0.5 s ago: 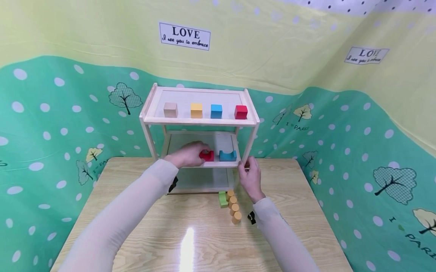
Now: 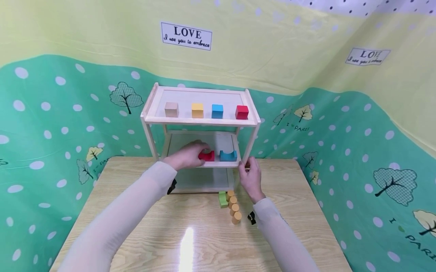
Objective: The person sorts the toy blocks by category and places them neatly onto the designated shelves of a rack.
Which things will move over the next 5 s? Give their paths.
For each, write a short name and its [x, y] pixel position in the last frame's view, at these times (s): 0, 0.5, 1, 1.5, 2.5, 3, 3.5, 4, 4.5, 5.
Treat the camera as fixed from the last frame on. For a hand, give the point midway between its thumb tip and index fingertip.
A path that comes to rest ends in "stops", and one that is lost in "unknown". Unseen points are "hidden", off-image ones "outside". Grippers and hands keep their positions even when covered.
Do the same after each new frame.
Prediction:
left hand: [205, 157] [200, 155] [196, 161] [199, 178] [206, 198] [213, 200] [216, 199] [219, 199] stops

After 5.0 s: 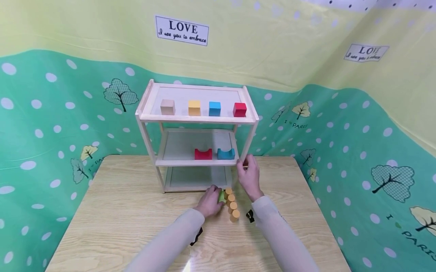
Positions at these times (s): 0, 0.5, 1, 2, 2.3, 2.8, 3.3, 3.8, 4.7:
green arch block: [222, 196] [223, 197] [221, 198] [220, 199] [218, 200] [218, 200] [217, 203] [215, 204] [210, 205]
left hand: [220, 198] [219, 198] [217, 199] [218, 200] [216, 202] [216, 202] [212, 204] [211, 206] [207, 207]

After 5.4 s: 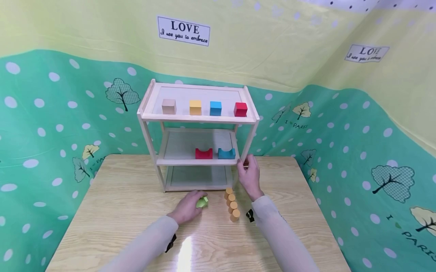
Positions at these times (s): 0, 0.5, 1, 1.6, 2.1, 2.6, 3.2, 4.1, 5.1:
green arch block: [202, 202] [194, 200] [186, 196] [181, 188] [177, 179] [178, 165] [182, 157] stops
left hand: [201, 204] [193, 201] [186, 197] [179, 189] [176, 180] [178, 165] [181, 157] [181, 153] [182, 152]

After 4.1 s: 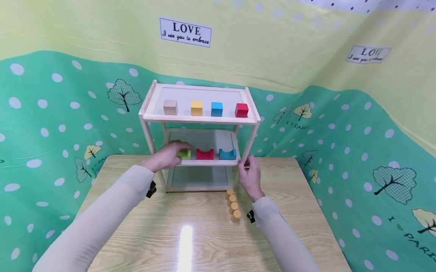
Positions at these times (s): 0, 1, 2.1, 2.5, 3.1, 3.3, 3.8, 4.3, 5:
left hand: [182, 154] [183, 152] [189, 167] [196, 179] [206, 196] [209, 202] [217, 212] [226, 220] [207, 204]

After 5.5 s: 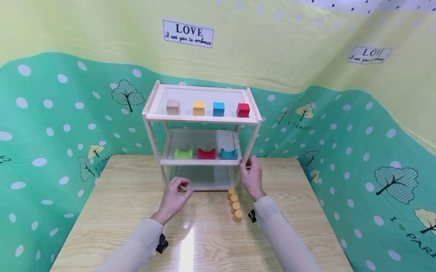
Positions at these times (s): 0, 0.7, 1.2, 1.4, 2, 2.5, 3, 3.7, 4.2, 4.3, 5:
left hand: [188, 188] [161, 168] [153, 162] stops
right hand: [240, 161] [240, 161] [240, 161] [240, 161] [240, 161] [239, 161] [246, 171] [246, 200] [240, 212] [238, 214] [236, 217]

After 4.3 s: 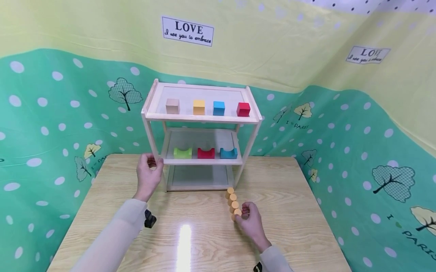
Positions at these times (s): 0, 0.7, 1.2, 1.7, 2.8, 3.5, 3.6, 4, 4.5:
orange cylinder block: [237, 214] [237, 214] [237, 214] [238, 214] [221, 198] [201, 187] [198, 187] [192, 183] [187, 181]
right hand: [238, 213] [235, 216] [235, 217] [234, 217] [219, 202] [198, 191] [195, 189] [188, 186] [183, 182]

